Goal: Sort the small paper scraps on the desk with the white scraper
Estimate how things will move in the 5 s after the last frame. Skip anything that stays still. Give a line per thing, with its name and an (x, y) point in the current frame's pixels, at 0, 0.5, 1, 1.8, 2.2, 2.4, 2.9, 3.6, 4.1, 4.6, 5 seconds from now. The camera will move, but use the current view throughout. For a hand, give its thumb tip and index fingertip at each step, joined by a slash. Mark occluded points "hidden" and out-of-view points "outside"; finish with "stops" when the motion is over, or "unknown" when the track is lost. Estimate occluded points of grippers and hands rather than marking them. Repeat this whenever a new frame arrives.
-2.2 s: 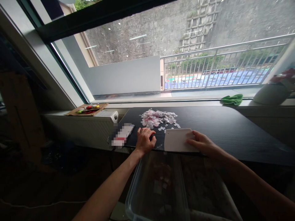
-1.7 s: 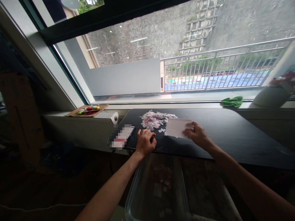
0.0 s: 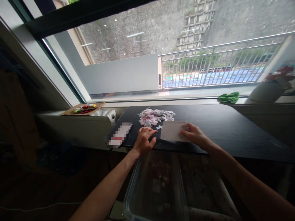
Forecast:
white plastic scraper: (175, 131) (176, 137) (177, 139) (174, 124) (174, 123) (176, 122) (172, 130) (173, 134) (173, 137) (171, 137) (181, 128)
right hand: (181, 132)/(181, 129) (184, 136)/(184, 132) (185, 140)/(185, 137) (182, 124)/(182, 121) (180, 124)/(181, 121) (181, 124)/(182, 121) (178, 130)/(179, 128) (179, 135)/(178, 132) (180, 137)/(179, 134) (177, 137)/(178, 135) (186, 130)/(187, 127)

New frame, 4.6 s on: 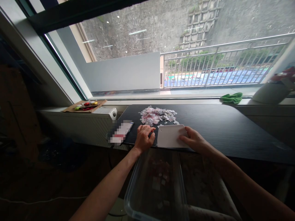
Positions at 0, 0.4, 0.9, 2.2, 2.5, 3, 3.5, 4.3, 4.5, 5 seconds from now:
white plastic scraper: (172, 136) (182, 128) (174, 118) (198, 125) (190, 125) (200, 126) (203, 135) (205, 134) (179, 121) (173, 120)
right hand: (179, 137)/(179, 134) (188, 130)/(188, 127) (179, 121)/(180, 118) (204, 127)/(204, 123) (194, 126)/(194, 122) (206, 126)/(206, 122) (208, 137)/(206, 133) (212, 135)/(211, 130) (185, 123)/(186, 121) (180, 121)/(179, 118)

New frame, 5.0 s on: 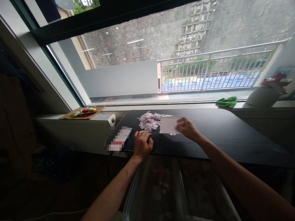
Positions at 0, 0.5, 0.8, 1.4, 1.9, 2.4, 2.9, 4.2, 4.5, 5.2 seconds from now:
white plastic scraper: (171, 125) (172, 123) (173, 122) (176, 133) (175, 139) (174, 138) (192, 126) (201, 134) (202, 137) (203, 143)
left hand: (150, 138)/(153, 136) (150, 138)/(153, 136) (150, 138)/(153, 136) (150, 138)/(153, 136) (150, 137)/(153, 136) (149, 138)/(152, 137) (162, 139)/(164, 139) (162, 140)/(164, 138) (163, 141)/(165, 139) (170, 158)/(175, 153)
right hand: (179, 126)/(178, 123) (176, 125)/(175, 122) (178, 124)/(178, 121) (182, 134)/(182, 131) (180, 139)/(179, 136) (182, 141)/(182, 138) (198, 128)/(199, 125) (207, 133)/(208, 133) (209, 136)/(209, 137) (209, 143)/(209, 142)

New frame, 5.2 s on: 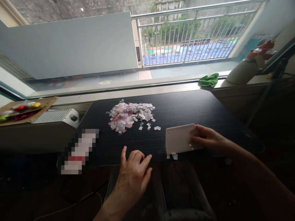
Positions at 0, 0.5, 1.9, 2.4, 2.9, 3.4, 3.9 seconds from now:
white plastic scraper: (183, 139) (190, 141) (169, 115) (172, 122) (175, 129) (180, 137) (182, 140)
left hand: (147, 166)/(153, 157) (163, 170)/(168, 160) (140, 156)/(144, 148) (144, 158)/(148, 149) (149, 161)/(153, 152) (150, 163)/(154, 154) (151, 164)/(155, 154)
right hand: (190, 139)/(189, 135) (197, 141)/(197, 139) (172, 118)/(175, 116) unknown

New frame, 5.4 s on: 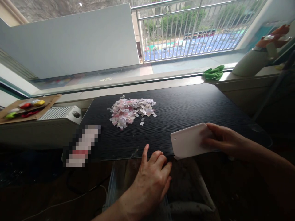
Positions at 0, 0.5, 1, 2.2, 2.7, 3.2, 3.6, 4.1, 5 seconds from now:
white plastic scraper: (191, 141) (194, 120) (170, 108) (157, 126) (155, 129) (154, 133) (150, 140) (173, 125) (191, 122)
left hand: (170, 175)/(173, 166) (148, 156)/(153, 148) (140, 154)/(145, 146) (129, 146)/(135, 139) (133, 146)/(139, 139) (131, 152)/(135, 143) (124, 159)/(131, 154) (123, 164)/(131, 157) (133, 156)/(140, 150)
right hand: (199, 141)/(199, 137) (200, 122)/(201, 120) (173, 110)/(175, 107) (160, 129)/(162, 126) unknown

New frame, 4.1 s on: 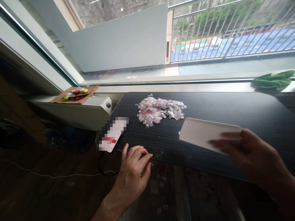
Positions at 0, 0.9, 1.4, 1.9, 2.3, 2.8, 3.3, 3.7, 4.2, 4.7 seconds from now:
white plastic scraper: (210, 135) (235, 137) (232, 141) (234, 150) (234, 156) (249, 156) (192, 110) (181, 113) (183, 119) (191, 125)
left hand: (146, 162)/(154, 157) (157, 157)/(164, 153) (179, 161)/(187, 157) (186, 170)/(194, 162) (194, 179)/(202, 170) (194, 187)/(203, 178) (158, 157)/(165, 149) (156, 157)/(163, 148) (155, 157)/(160, 148) (154, 156)/(159, 147)
right hand: (214, 141)/(217, 139) (246, 139)/(248, 138) (242, 144)/(240, 141) (249, 154)/(243, 150) (246, 158)/(242, 154) (265, 160)/(262, 158) (198, 113)/(201, 114) (189, 116)/(189, 115) (190, 122)/(194, 123) (198, 127)/(200, 126)

